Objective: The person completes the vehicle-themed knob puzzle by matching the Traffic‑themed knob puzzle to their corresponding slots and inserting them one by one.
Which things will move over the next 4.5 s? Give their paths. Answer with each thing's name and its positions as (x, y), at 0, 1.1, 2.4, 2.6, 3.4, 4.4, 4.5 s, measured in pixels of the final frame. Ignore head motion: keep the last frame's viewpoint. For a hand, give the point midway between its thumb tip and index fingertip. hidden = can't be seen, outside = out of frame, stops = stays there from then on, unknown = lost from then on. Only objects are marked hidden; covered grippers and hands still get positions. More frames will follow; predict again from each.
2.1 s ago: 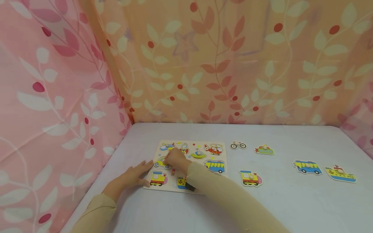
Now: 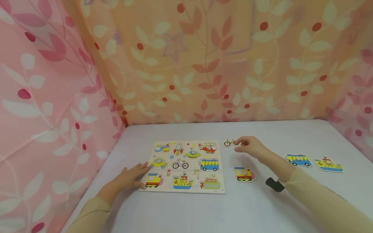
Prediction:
bicycle puzzle piece: (231, 143) (231, 143) (232, 143) (232, 143) (233, 142) (221, 150) (220, 150)
right hand: (233, 147) (235, 139) (230, 143) (230, 143) (230, 143) (219, 150) (218, 150)

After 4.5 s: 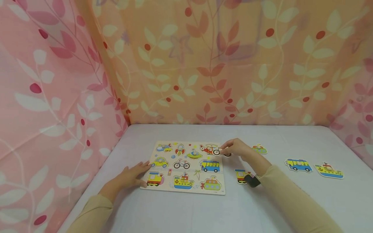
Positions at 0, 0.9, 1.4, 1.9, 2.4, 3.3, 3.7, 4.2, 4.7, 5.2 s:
bicycle puzzle piece: (221, 151) (207, 156) (199, 159) (192, 161) (184, 162) (181, 164) stops
right hand: (219, 152) (205, 157) (196, 159) (189, 161) (181, 162) (182, 163) (207, 154) (247, 151) (289, 154) (297, 160)

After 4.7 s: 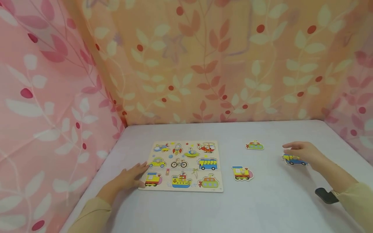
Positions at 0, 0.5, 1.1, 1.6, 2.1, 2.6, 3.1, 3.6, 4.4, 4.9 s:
blue bus puzzle piece: (295, 160) (295, 160) (295, 159) (295, 160) (295, 160) (291, 156) (272, 153) (253, 154) (224, 158) (215, 161)
right hand: (285, 149) (293, 155) (296, 158) (295, 159) (296, 160) (291, 156) (272, 153) (252, 154) (223, 157) (215, 159)

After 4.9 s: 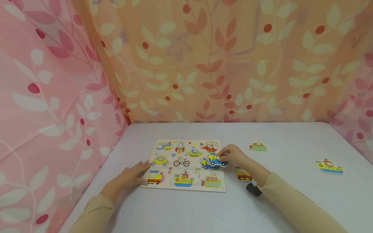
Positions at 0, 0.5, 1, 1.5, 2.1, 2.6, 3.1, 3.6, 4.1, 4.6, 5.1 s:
blue bus puzzle piece: (217, 161) (213, 163) stops
red and yellow train puzzle piece: (244, 175) (244, 175) (244, 175) (244, 175) (244, 175) (244, 175) (245, 172) (245, 173) (245, 173) (237, 165) (226, 162)
right hand: (217, 159) (212, 162) (210, 162) (210, 162) (229, 154) (243, 167) (247, 173) (245, 175) (245, 175) (237, 167) (225, 163)

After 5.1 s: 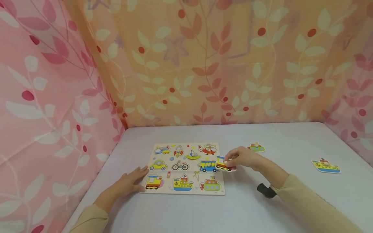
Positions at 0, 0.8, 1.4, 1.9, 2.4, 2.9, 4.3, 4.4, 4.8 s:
red and yellow train puzzle piece: (226, 164) (202, 167) (184, 170) (176, 171) (169, 176) (162, 180) (153, 183) stops
right hand: (224, 165) (200, 168) (182, 171) (173, 172) (166, 177) (159, 181) (152, 183) (153, 181) (172, 170)

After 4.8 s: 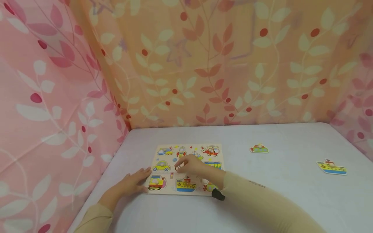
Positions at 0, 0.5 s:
right hand: (174, 170) (202, 166)

